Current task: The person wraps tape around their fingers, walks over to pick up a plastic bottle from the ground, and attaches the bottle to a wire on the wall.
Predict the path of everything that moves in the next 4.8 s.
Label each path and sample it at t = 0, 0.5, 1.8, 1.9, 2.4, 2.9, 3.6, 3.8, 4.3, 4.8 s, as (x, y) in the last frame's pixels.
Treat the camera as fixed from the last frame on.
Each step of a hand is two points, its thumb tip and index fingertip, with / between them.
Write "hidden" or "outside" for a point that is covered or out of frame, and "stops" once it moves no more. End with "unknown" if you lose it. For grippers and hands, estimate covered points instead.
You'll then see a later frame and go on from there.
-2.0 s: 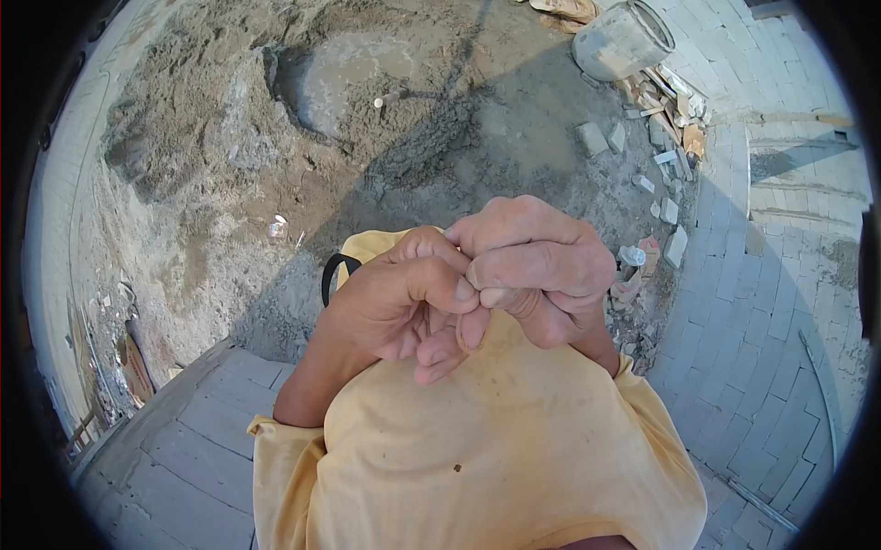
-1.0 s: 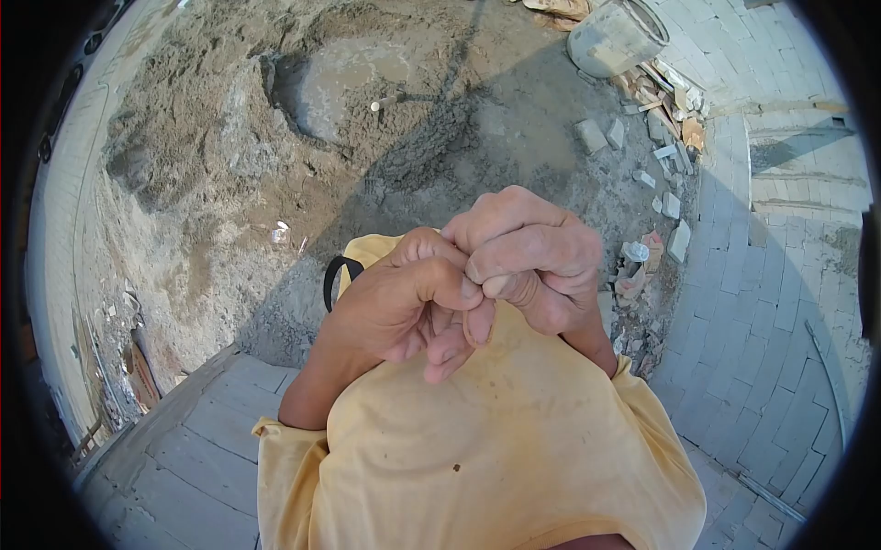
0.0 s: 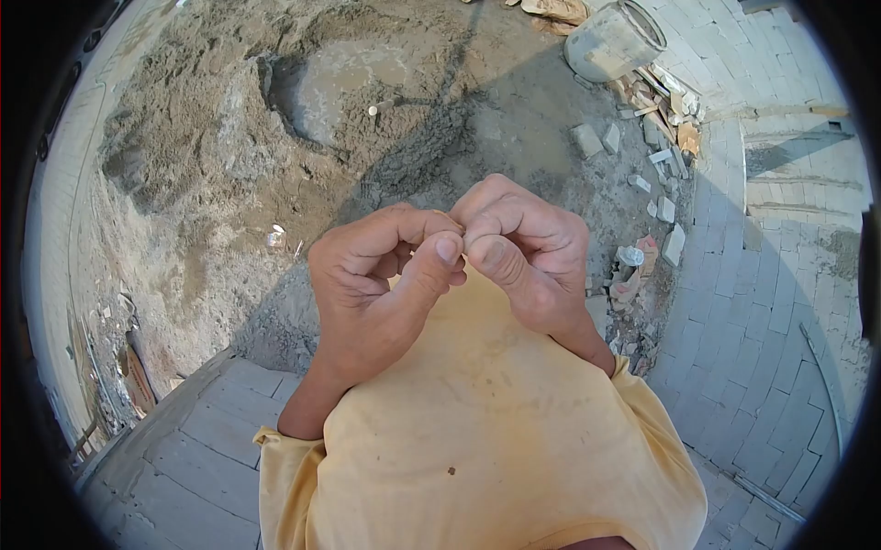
small orange tape strip: hidden hidden hidden hidden (407, 205) (420, 209) (439, 214) (435, 209) (424, 166) hidden
left hand: (459, 244)/(462, 239) (438, 225)/(441, 218) (399, 233)/(401, 233) (401, 230)/(400, 230) (400, 225)/(389, 227) (439, 196)/(431, 216) (465, 225)/(464, 220) (464, 218)/(463, 208) (444, 203)/(439, 184) (435, 209)/(433, 200)
right hand: (473, 246)/(466, 249) (461, 223)/(456, 236) (421, 227)/(428, 225) (421, 225)/(426, 224) (436, 241)/(426, 240) (519, 169)/(485, 210) (498, 232)/(475, 228) (505, 217)/(473, 220) (470, 182)/(457, 204) (449, 212)/(456, 213)

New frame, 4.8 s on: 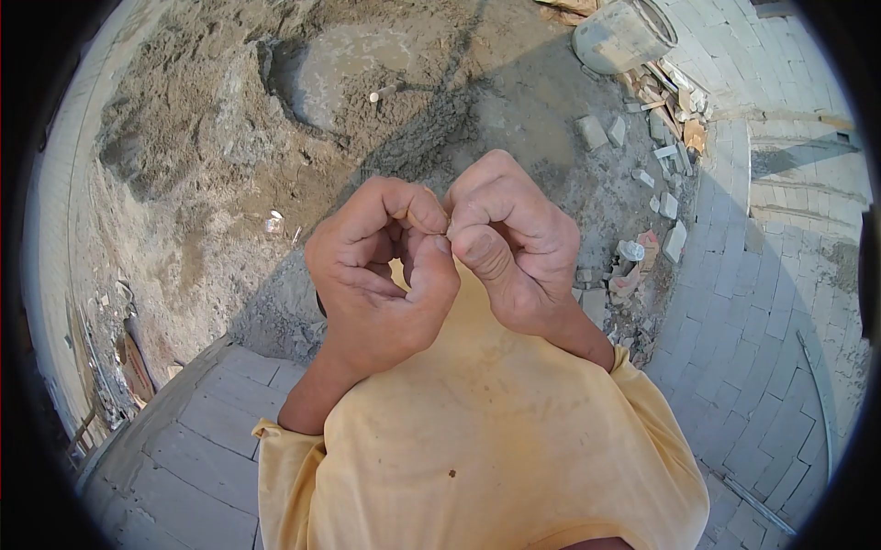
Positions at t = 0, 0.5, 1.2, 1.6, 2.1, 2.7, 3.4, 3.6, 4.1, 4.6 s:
small orange tape strip: hidden hidden (413, 207) (408, 207) (403, 207) (410, 239) (382, 235) (379, 232) (376, 245) (383, 256)
left hand: (436, 226)/(434, 218) (440, 234)/(434, 232) (402, 231)/(406, 233) (421, 230)/(436, 266) (367, 224)/(415, 200) (348, 258)/(415, 243) (332, 275)/(379, 239) (328, 276)/(372, 245) (330, 271)/(367, 247) (340, 289)/(372, 263)
right hand: (451, 235)/(459, 233) (451, 236)/(461, 228) (546, 175)/(501, 214) (561, 160)/(523, 212) (442, 254)/(389, 229) (432, 261)/(365, 255) (413, 246)/(344, 241) (412, 245)/(343, 240) (413, 249)/(351, 245) (430, 252)/(361, 247)

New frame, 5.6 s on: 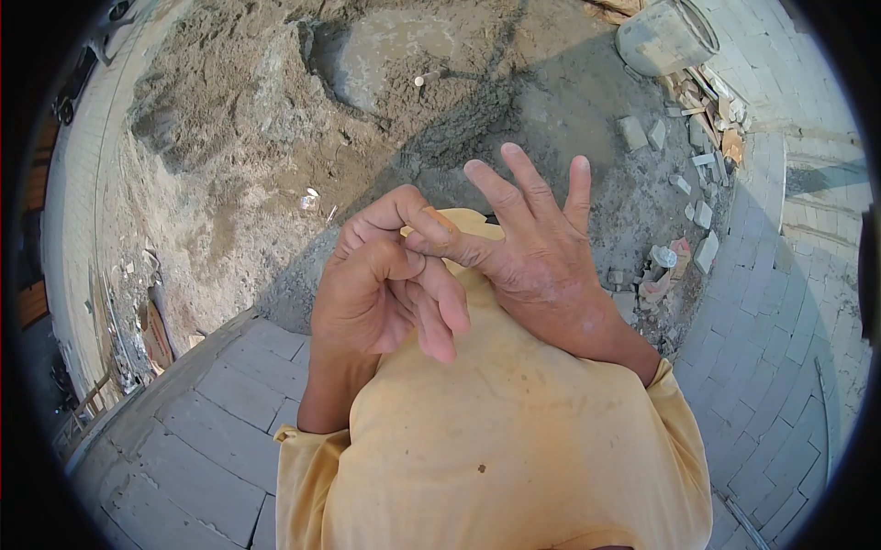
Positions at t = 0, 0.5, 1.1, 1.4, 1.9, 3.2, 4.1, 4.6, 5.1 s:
small orange tape strip: (439, 220) (454, 200) (526, 238) (558, 257) (616, 292) (563, 348) (572, 337) stops
left hand: (403, 253)/(437, 226) (411, 229)/(462, 209) (504, 270)/(525, 260) (591, 297)/(599, 326) (585, 250)/(609, 293) (552, 287)/(561, 337) (563, 257)/(575, 298) (562, 267)/(573, 314) (567, 277)/(571, 318)
right hand: (475, 246)/(423, 227) (475, 259)/(422, 223) (582, 325)/(518, 261) (638, 199)/(557, 233) (646, 225)/(591, 255) (607, 309)/(576, 284) (629, 228)/(556, 253) (619, 256)/(563, 269) (617, 276)/(562, 288)

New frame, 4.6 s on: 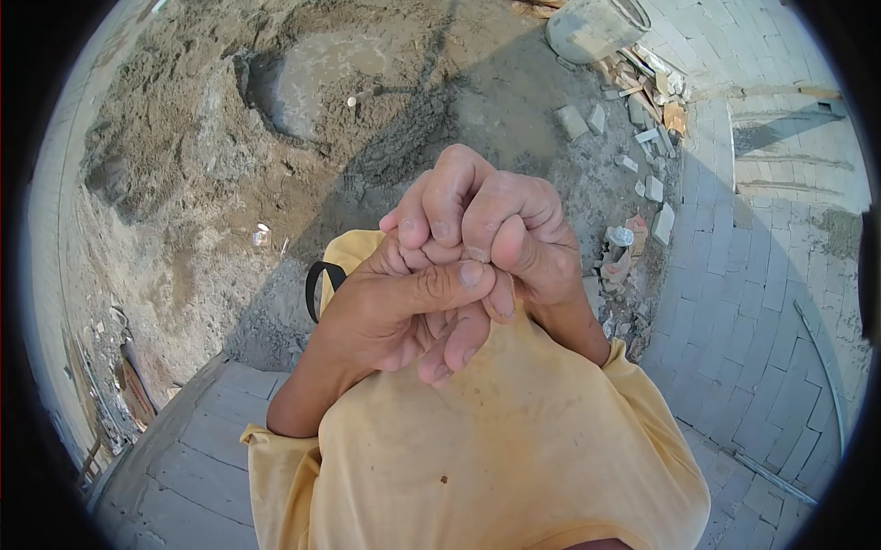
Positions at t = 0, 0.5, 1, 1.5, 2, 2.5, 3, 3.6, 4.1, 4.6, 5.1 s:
small orange tape strip: (504, 316) (508, 320) (473, 266) (438, 213) (443, 203) (411, 186) (350, 187) (312, 240) (326, 266) (319, 286) (312, 309)
left hand: (475, 253)/(498, 299) (484, 263)/(498, 304) (503, 274)/(509, 285) (452, 248)/(451, 220) (444, 229)/(452, 223) (422, 218)/(424, 206) (327, 213)/(357, 204) (342, 292)/(317, 256) (358, 298)/(328, 286) (367, 310)/(283, 316) (384, 322)/(297, 340)
right hand: (526, 230)/(474, 255) (527, 250)/(478, 274) (554, 205)/(505, 246) (489, 224)/(469, 254) (471, 226)/(450, 249) (452, 214)/(430, 234) (409, 243)/(366, 221) (454, 251)/(355, 260) (441, 274)/(369, 279) (437, 302)/(378, 299) (430, 328)/(374, 308)

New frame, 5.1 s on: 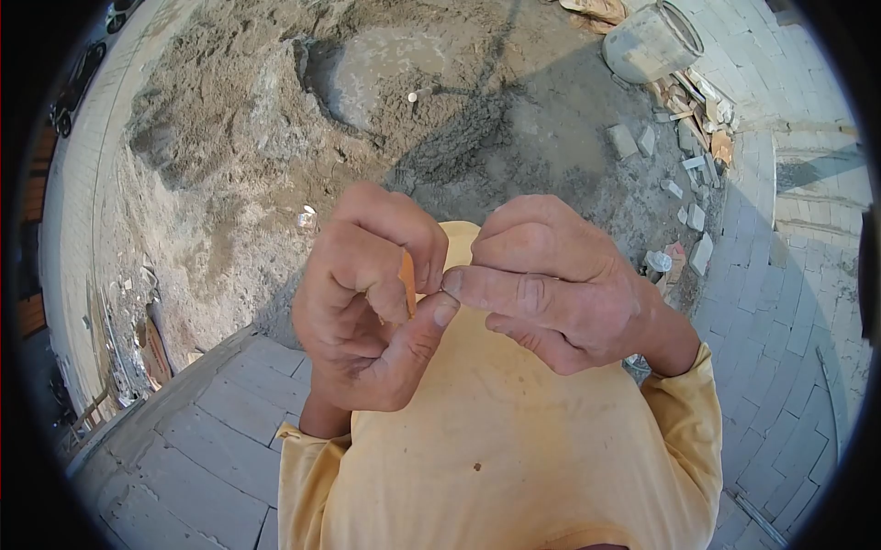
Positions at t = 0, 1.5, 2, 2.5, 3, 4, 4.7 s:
small orange tape strip: (407, 278) (427, 314) (430, 297) (415, 292) (436, 320) (424, 179) (454, 212)
left hand: (471, 300)/(392, 305) (463, 305)/(401, 342) (457, 282)/(417, 320) (456, 276)/(415, 313) (465, 285)/(420, 327) (448, 233)/(426, 199) (460, 238)/(456, 223)
right hand: (499, 316)/(459, 287) (480, 337)/(445, 296) (480, 322)/(465, 288) (480, 306)/(467, 272) (472, 334)/(465, 284) (494, 236)/(483, 222) (482, 248)/(469, 248)

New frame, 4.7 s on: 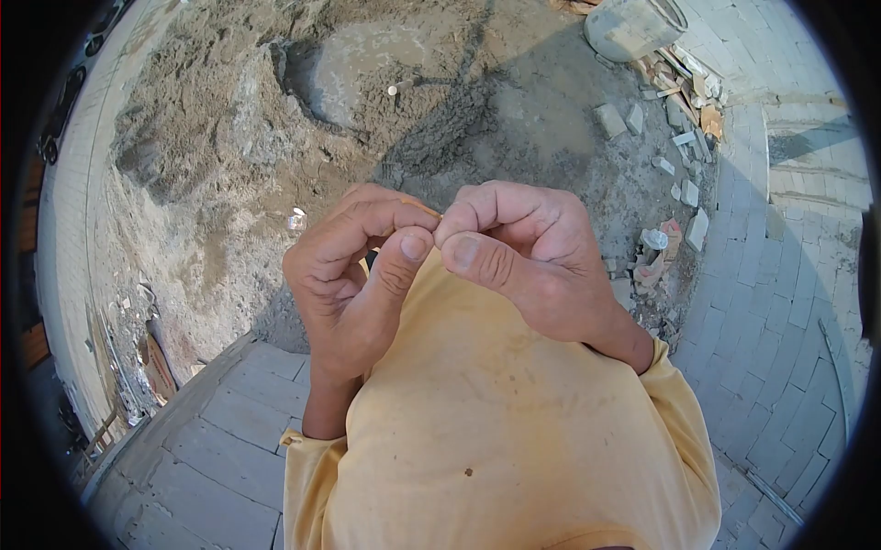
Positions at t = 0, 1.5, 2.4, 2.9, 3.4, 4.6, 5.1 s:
left hand: (430, 235)/(424, 219) (400, 248)/(386, 248) (425, 244)/(422, 244) (444, 250)/(447, 243) (429, 247)/(441, 249) (437, 199)/(435, 220) (402, 168)/(434, 145)
right hand: (453, 244)/(440, 245) (425, 246)/(430, 239) (449, 255)/(451, 251) (470, 253)/(474, 252) (469, 251)/(474, 251) (587, 140)/(563, 209) (456, 219)/(433, 141)

